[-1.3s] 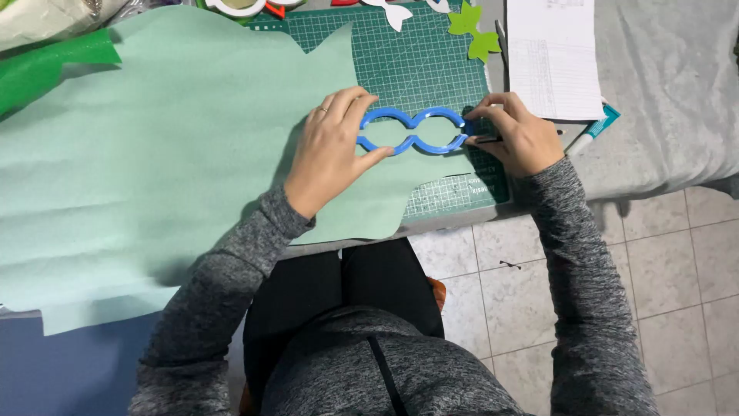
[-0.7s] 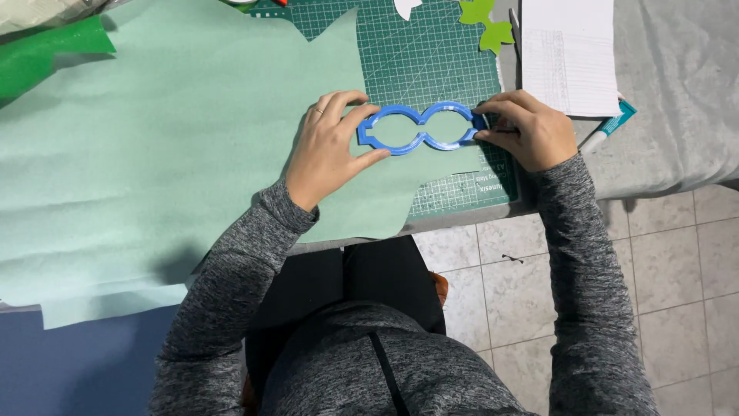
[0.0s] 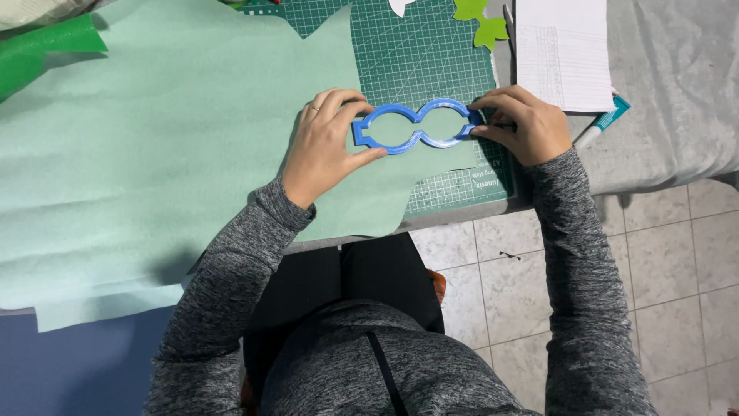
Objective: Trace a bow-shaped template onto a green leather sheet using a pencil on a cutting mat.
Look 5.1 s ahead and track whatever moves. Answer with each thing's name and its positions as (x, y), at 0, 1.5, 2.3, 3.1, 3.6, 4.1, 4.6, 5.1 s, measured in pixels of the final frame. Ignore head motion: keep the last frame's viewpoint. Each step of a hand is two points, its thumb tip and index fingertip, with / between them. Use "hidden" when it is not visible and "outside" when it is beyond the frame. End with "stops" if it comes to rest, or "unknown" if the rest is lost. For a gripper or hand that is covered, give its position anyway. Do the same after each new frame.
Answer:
black pencil: hidden hidden (520, 106) (518, 103) (480, 89) (435, 112) (428, 118) (439, 110)
left hand: (381, 153)/(370, 111) (390, 151)/(385, 109) (390, 146)/(382, 101) (392, 144)/(395, 99) (395, 145)/(400, 98) (392, 147)/(401, 98) (386, 146)/(401, 98) (393, 147)/(401, 97)
right hand: (474, 129)/(477, 105) (516, 83)/(511, 88) (475, 140)/(472, 113) (481, 124)/(478, 109) (453, 96)/(464, 87) (395, 115)/(416, 111) (392, 117)/(409, 112) (399, 116)/(416, 112)

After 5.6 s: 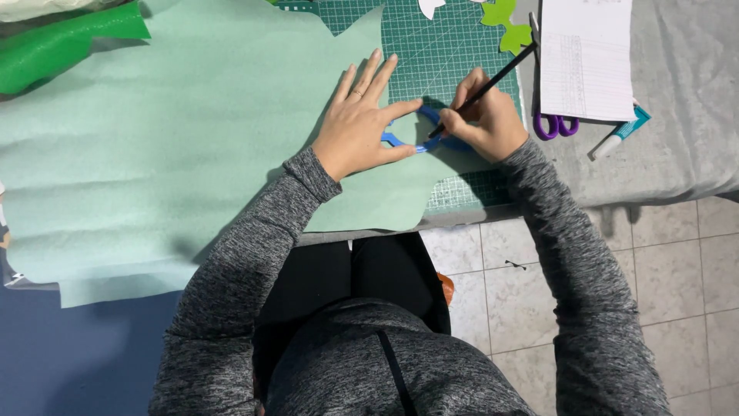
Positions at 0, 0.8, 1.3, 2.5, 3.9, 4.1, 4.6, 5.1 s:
black pencil: (482, 91) (505, 75) (465, 104) (496, 134) (559, 124) (564, 124) (530, 129) (517, 129)
right hand: (445, 114)/(460, 105) (466, 99)/(481, 91) (422, 109)/(442, 105) (458, 122)/(475, 126) (518, 115)/(534, 117) (523, 118)/(540, 120) (488, 120)/(505, 123) (476, 122)/(492, 126)

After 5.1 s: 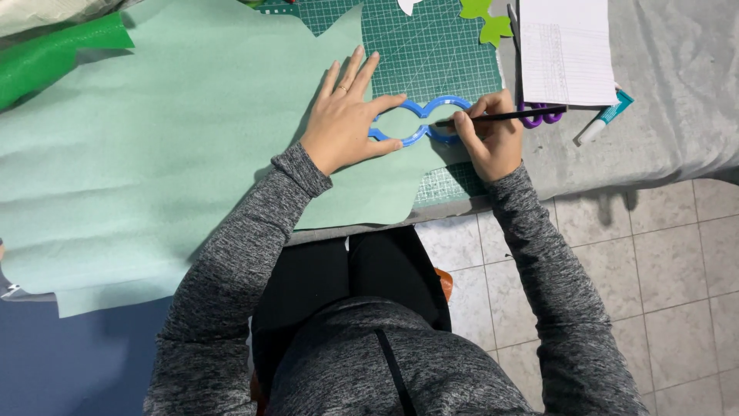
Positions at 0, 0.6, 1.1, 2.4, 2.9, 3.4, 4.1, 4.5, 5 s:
blue bow-shaped template: (424, 121) (425, 120) (424, 119) (422, 154) (425, 153) (487, 122) (519, 115) (465, 130) (368, 186)
black pencil: (500, 117) (542, 75) (549, 75) (513, 148) (514, 149) (574, 155) (599, 164) (551, 166) (460, 172)
large pale green leather sheet: (206, 149) (206, 149) (206, 149) (206, 149) (206, 149) (204, 151) (210, 134) (214, 129) (216, 128)
left hand: (399, 143)/(399, 95) (399, 141)/(400, 94) (399, 141)/(402, 93) (391, 183)/(382, 136) (398, 194)/(383, 130) (324, 242)/(310, 189) (325, 200)/(338, 184) (346, 225)/(326, 170) (344, 212)/(321, 161)
right hand: (459, 113)/(475, 116) (497, 95)/(509, 92) (505, 90)/(520, 88) (479, 154)/(479, 131) (481, 152)/(482, 128) (538, 145)/(556, 122) (562, 144)/(585, 129) (513, 154)/(533, 131) (425, 180)/(425, 156)

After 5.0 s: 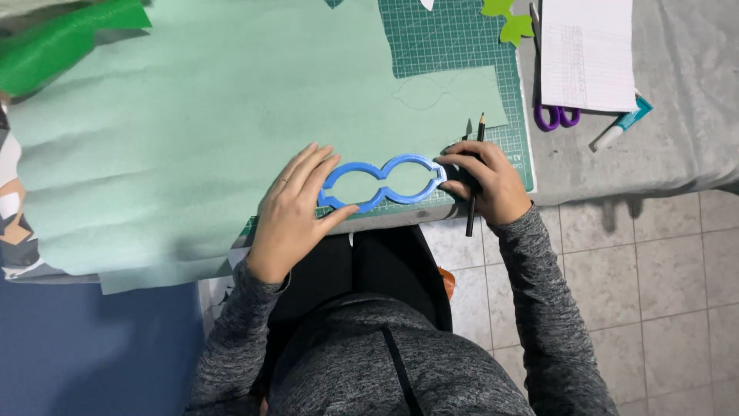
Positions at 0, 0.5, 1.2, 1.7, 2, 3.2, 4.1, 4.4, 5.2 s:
black pencil: (476, 174) (478, 175) (477, 173) (477, 173) (478, 174) (476, 173) (477, 170) (477, 169) (524, 184)
left hand: (357, 209)/(336, 156) (357, 209)/(337, 164) (357, 207)/(339, 162) (353, 207)/(337, 162) (353, 207)/(337, 163) (358, 205)/(337, 161) (364, 202)/(351, 154) stops
right hand: (440, 180)/(441, 156) (441, 179)/(441, 157) (441, 178)/(441, 158) (439, 180)/(440, 159) (439, 182)/(440, 161) (439, 180)/(439, 158) (440, 179)/(438, 155) (440, 179)/(439, 156) (489, 159)/(487, 155)

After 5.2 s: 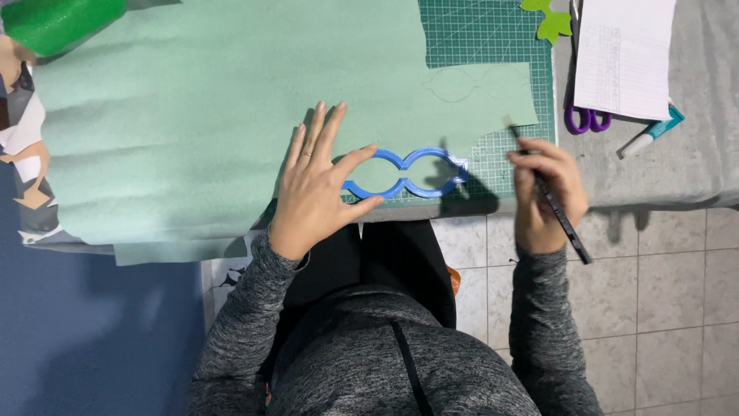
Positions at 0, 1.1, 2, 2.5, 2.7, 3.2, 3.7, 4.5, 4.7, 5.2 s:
black pencil: (548, 191) (412, 178) (442, 143) (456, 124) (463, 120) (471, 129) (422, 152) (468, 186) (473, 182) (485, 150)
right hand: (515, 164)/(512, 159) (365, 174)/(383, 172) (403, 169)/(418, 161) (418, 151)/(431, 142) (423, 145)/(436, 140) (425, 141)/(443, 139) (383, 159)/(398, 155) (420, 172)/(440, 175) (427, 169)/(446, 174) (439, 151)/(457, 154)

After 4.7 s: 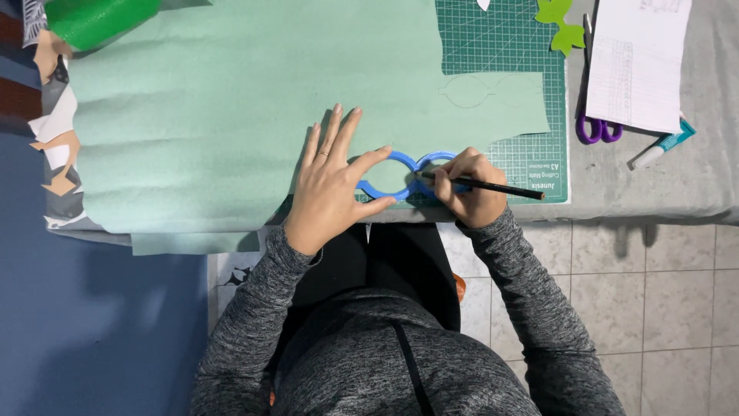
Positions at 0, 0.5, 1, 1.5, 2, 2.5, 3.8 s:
black pencil: (482, 185) (494, 154) (526, 167) (534, 176) (530, 182) (492, 180) (530, 141)
right hand: (437, 171)/(456, 176) (450, 153)/(466, 157) (485, 154)/(501, 159) (493, 161)/(508, 171) (489, 166)/(499, 175) (449, 172)/(468, 173) (487, 155)/(499, 149)

